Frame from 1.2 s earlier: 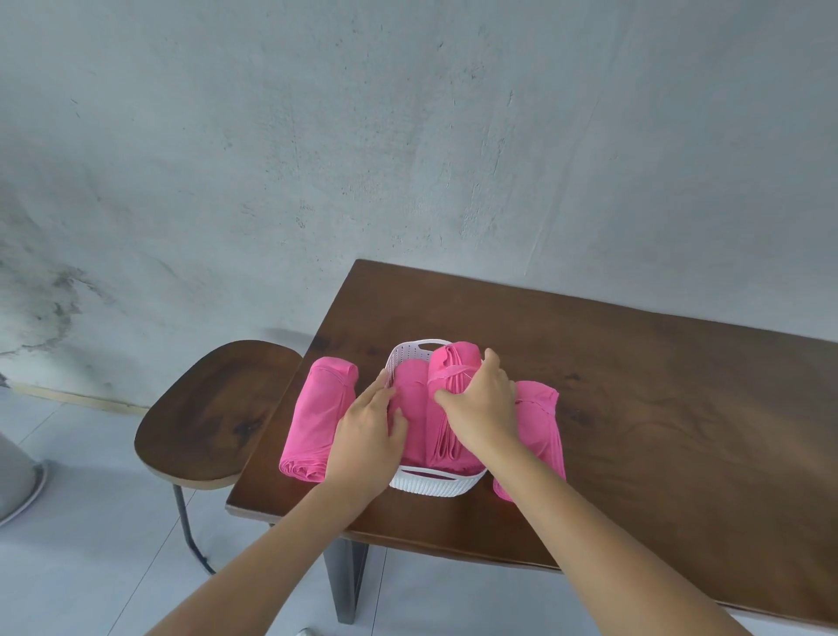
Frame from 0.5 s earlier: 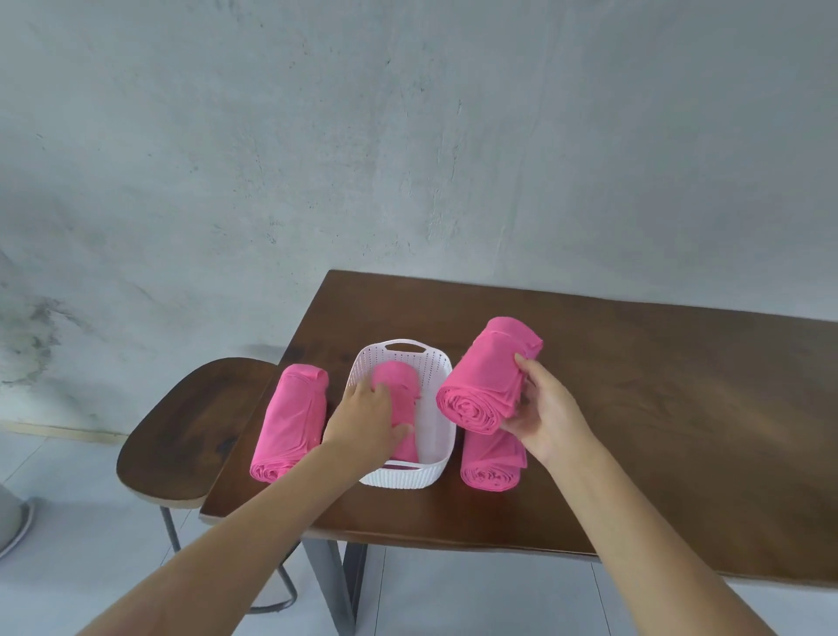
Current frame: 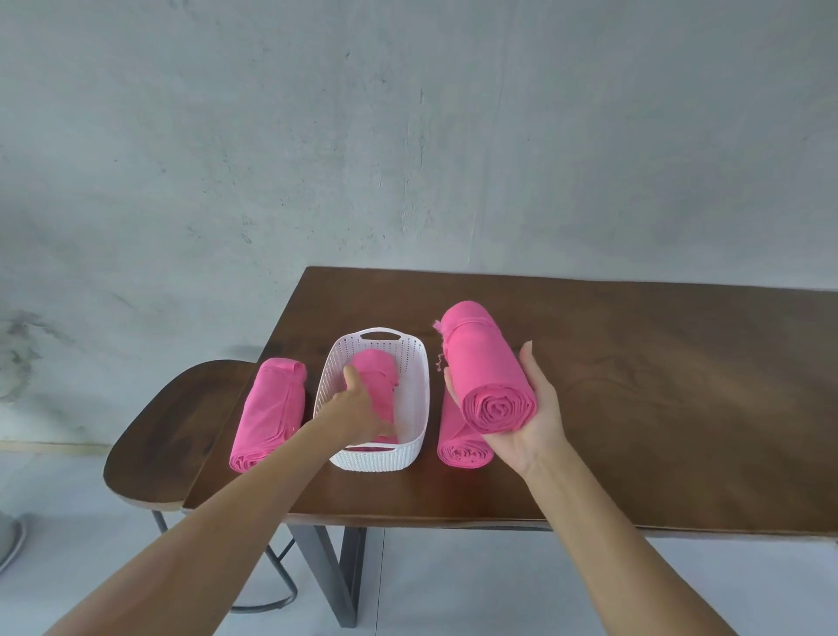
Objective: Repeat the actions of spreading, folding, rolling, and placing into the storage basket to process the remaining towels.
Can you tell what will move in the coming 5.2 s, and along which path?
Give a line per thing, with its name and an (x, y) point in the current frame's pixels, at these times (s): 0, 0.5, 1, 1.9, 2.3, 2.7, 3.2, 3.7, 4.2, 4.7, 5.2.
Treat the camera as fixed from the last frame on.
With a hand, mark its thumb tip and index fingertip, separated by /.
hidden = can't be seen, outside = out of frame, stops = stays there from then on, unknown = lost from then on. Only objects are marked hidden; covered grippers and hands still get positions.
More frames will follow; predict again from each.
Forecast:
rolled pink towel: (483, 366) (462, 404) (347, 357) (293, 361) (312, 358) (321, 357) (344, 353) (354, 351) (335, 385) stops
rolled pink towel: (375, 393) (369, 375) (339, 361) (328, 386) (325, 385) (331, 385) (339, 382) (345, 382) (330, 394) stops
rolled pink towel: (268, 413) (268, 413) (268, 413) (268, 413) (268, 413) (268, 413) (268, 413) (268, 413) (268, 413) (268, 413) (292, 414)
rolled pink towel: (462, 428) (462, 428) (462, 428) (462, 428) (462, 428) (462, 428) (462, 428) (462, 428) (462, 428) (462, 428) (484, 411)
left hand: (393, 436)/(342, 364) (377, 395)/(340, 368) (344, 383)/(320, 348) (361, 387)/(349, 381) (353, 415)/(364, 359) (348, 411)/(368, 379) (375, 423)/(369, 396) (371, 427)/(369, 370) (360, 397)/(353, 369) (274, 396)/(262, 368) (316, 400)/(282, 412)
right hand: (519, 345)/(471, 354) (481, 363)/(456, 369) (410, 371)/(411, 366) (376, 374)/(390, 381) (392, 429)/(392, 357) (396, 419)/(391, 361) (397, 416)/(395, 410) (404, 420)/(402, 358) (404, 366)/(414, 364) (466, 385)/(471, 397) (461, 416)/(511, 383)

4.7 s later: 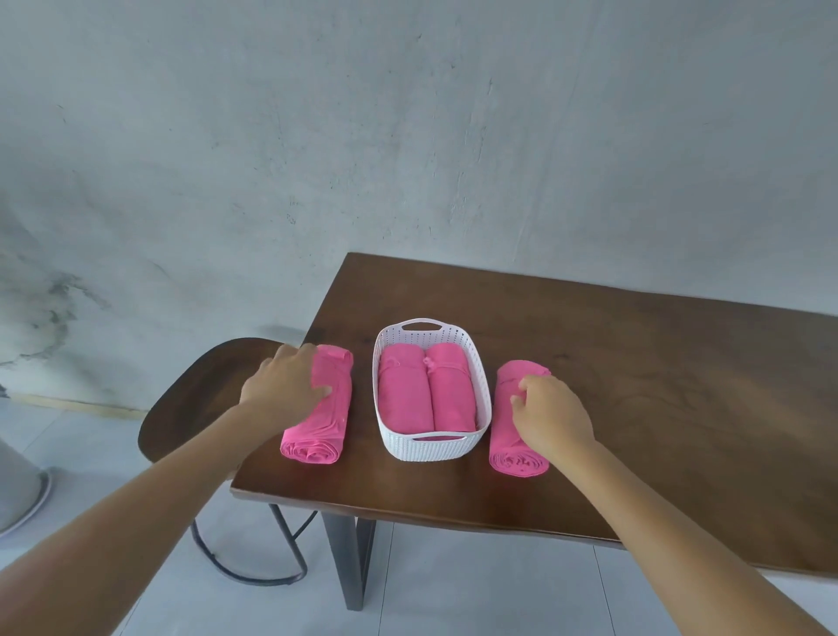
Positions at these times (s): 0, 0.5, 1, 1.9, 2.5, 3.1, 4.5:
rolled pink towel: (319, 405) (341, 404) (326, 380) (392, 354) (407, 367) (408, 367) (354, 233)
rolled pink towel: (520, 418) (536, 419) (547, 414) (463, 362) (462, 366) (454, 371) (393, 249)
white plastic storage basket: (429, 393) (429, 393) (429, 393) (429, 393) (429, 393) (430, 398) (373, 269)
left hand: (326, 384)/(314, 355) (365, 392)/(329, 399) (357, 368)/(305, 362) (417, 356)/(364, 318) (439, 367)/(395, 307) (428, 362)/(385, 318) (365, 226)/(355, 207)
right hand: (522, 391)/(525, 403) (511, 422)/(564, 393) (534, 400)/(564, 404) (456, 345)/(456, 346) (446, 353)/(474, 324) (439, 355)/(470, 316) (383, 233)/(413, 221)

